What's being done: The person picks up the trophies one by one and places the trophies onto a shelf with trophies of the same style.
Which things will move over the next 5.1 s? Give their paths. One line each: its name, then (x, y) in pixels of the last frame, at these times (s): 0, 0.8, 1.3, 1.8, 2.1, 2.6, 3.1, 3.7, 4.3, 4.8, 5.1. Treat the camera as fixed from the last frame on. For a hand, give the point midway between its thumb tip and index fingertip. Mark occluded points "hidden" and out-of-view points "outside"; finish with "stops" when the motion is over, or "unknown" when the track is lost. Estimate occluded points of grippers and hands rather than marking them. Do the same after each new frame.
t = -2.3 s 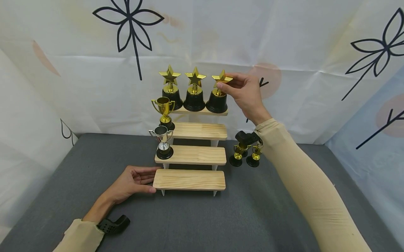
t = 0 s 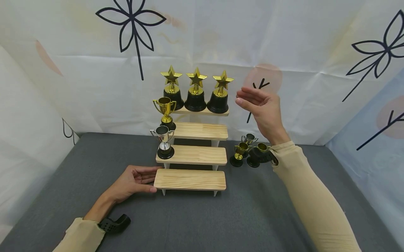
right hand: (240, 95) (244, 108) (246, 116) (250, 125) (254, 129) (258, 135) (264, 137) (271, 138) (266, 143) (264, 145) (263, 146)

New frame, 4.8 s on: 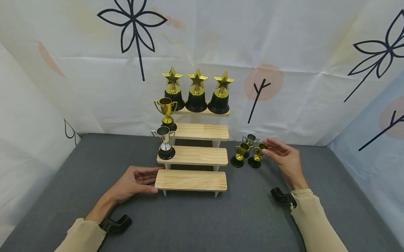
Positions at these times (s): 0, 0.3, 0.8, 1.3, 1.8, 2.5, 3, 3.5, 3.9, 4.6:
small gold cup trophy: (258, 156) (258, 156) (257, 156) (257, 156) (257, 156) (261, 154) (264, 151) (264, 150) (262, 150) (259, 152)

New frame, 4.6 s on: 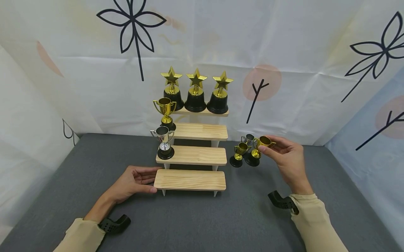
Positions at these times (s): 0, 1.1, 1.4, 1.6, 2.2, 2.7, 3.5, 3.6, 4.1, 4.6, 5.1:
small gold cup trophy: (258, 151) (253, 153) (253, 153) (253, 153) (252, 153) (248, 150) (232, 144) (231, 143) (222, 137) (213, 133) (203, 130)
right hand: (262, 143) (258, 145) (258, 145) (258, 145) (258, 145) (253, 142) (237, 134) (235, 133) (225, 128) (214, 123) (203, 119)

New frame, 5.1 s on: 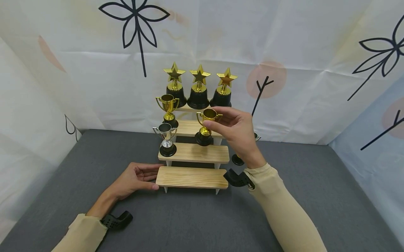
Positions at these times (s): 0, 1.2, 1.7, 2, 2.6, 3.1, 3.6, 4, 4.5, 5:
small gold cup trophy: (206, 128) (200, 122) (199, 120) (198, 119) (197, 116) stops
right hand: (206, 117) (198, 110) (197, 109) (196, 107) (196, 105) (196, 104) (195, 106) (196, 105) (200, 108) (208, 112)

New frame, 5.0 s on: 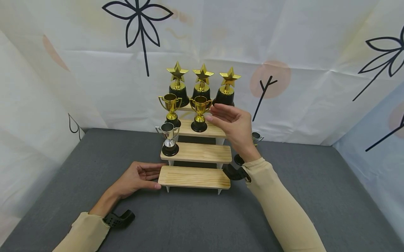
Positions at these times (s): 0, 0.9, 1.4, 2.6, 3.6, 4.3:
right hand: (211, 112) (225, 124) (235, 129) (252, 132) (250, 138) (248, 140)

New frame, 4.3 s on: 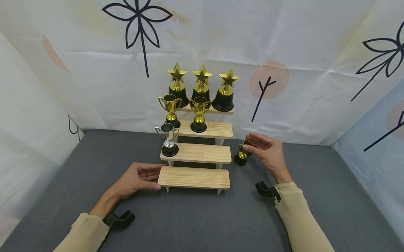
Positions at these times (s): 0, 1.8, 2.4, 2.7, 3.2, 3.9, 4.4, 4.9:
small gold cup trophy: (243, 154) (243, 153) (242, 153) (242, 153) (242, 153) (243, 153) (245, 148) (248, 146)

